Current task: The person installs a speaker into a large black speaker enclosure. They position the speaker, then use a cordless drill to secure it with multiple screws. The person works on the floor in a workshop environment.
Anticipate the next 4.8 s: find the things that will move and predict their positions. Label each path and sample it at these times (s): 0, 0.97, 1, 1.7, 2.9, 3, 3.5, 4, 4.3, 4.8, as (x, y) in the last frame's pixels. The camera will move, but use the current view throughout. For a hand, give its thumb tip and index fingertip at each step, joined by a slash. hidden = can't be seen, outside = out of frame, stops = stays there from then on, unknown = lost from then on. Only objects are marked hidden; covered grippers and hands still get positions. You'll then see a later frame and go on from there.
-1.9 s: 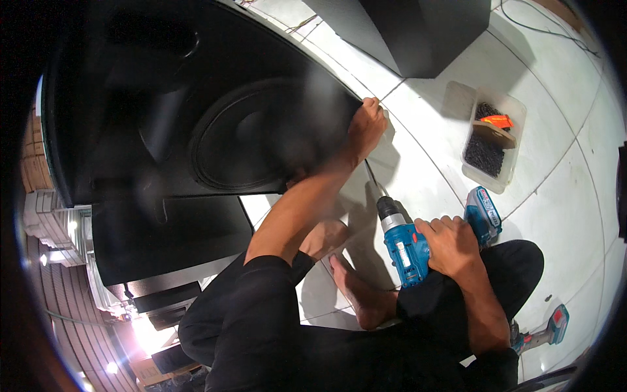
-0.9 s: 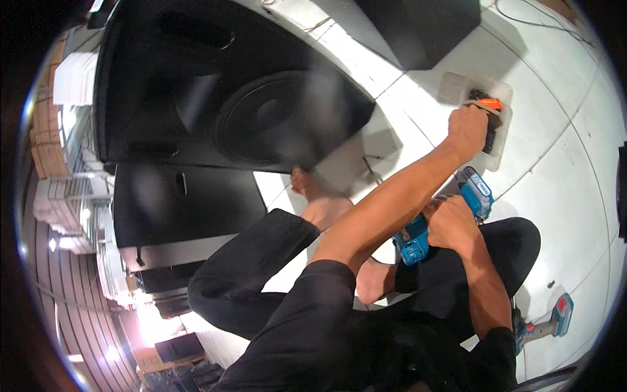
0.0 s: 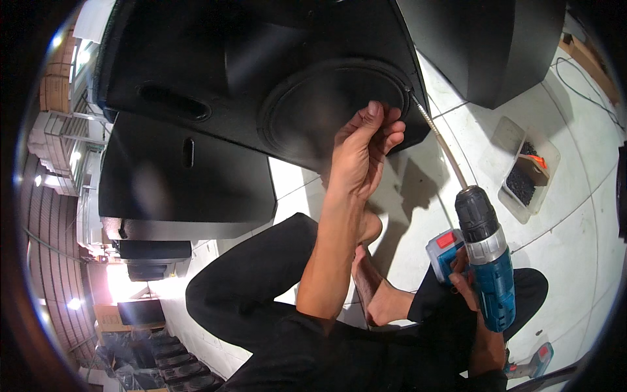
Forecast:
blue cordless drill with long bit: (488, 267) (456, 278) (454, 278) (448, 279) (442, 275) (443, 274) (445, 272) (446, 270) (448, 269) (444, 257)
small black screw: (407, 90) (377, 75) (375, 73) (373, 68) (374, 67) (373, 66) stops
left hand: (369, 103)/(386, 110) (364, 78)/(388, 78) (363, 78)/(388, 78) (360, 71)/(383, 70) (376, 74)/(369, 60) (375, 73)/(367, 60) stops
right hand: (448, 276)/(461, 260) (431, 273)/(459, 259) (428, 272)/(453, 261) (419, 281)/(455, 257) (420, 276)/(465, 257) (418, 277)/(460, 257) (425, 263)/(462, 255) (416, 275)/(460, 254) (420, 276)/(463, 254) (421, 255)/(455, 243)

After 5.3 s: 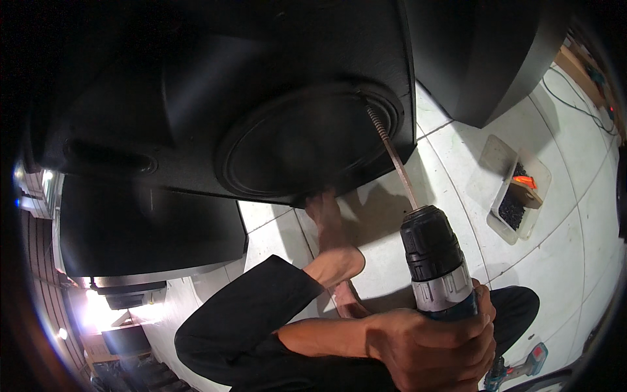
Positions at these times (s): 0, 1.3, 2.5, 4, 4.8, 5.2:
blue cordless drill with long bit: (443, 292) (454, 269) (492, 293) (536, 301) (532, 298) (506, 291)
small black screw: (363, 100) (379, 81) hidden hidden hidden hidden
clear plastic tub of screws: (519, 198) (519, 198) (519, 198) (506, 219) (505, 243) (513, 228)
left hand: (444, 315)/(459, 308) (481, 368)/(499, 365) (420, 230)/(436, 217) (500, 238)/(502, 234) (515, 252)/(518, 247) (414, 145)/(427, 149)
right hand: (489, 271)/(501, 314) (492, 289)/(501, 299) (475, 292)/(499, 275) (543, 312)/(547, 295) (535, 305)/(535, 291) (473, 303)/(487, 271)

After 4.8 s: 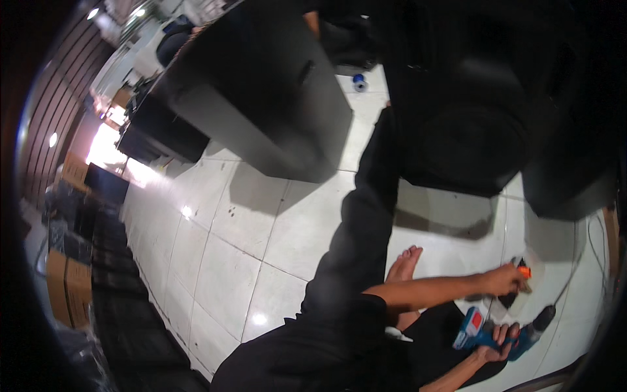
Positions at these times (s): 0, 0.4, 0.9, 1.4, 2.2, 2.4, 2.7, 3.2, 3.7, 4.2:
blue cordless drill with long bit: (509, 339) (502, 316) (496, 300) (475, 297) (478, 292) stops
small black screw: hidden (513, 184) (502, 176) (511, 172) (494, 164) (510, 170) stops
left hand: (515, 295)/(518, 294) (505, 181)/(509, 188) (502, 165)/(502, 174) (510, 166)/(515, 171) (506, 183)/(505, 172) (506, 166)/(519, 159) (502, 163)/(511, 155) (503, 163)/(512, 156) (505, 163)/(509, 160) (504, 165)/(514, 160)
right hand: (510, 344)/(513, 335) (480, 310)/(495, 296) (477, 294)/(492, 288) (464, 290)/(483, 289) (468, 284)/(485, 281) (456, 285)/(486, 279) (458, 286)/(487, 277) (461, 283)/(484, 277) stops

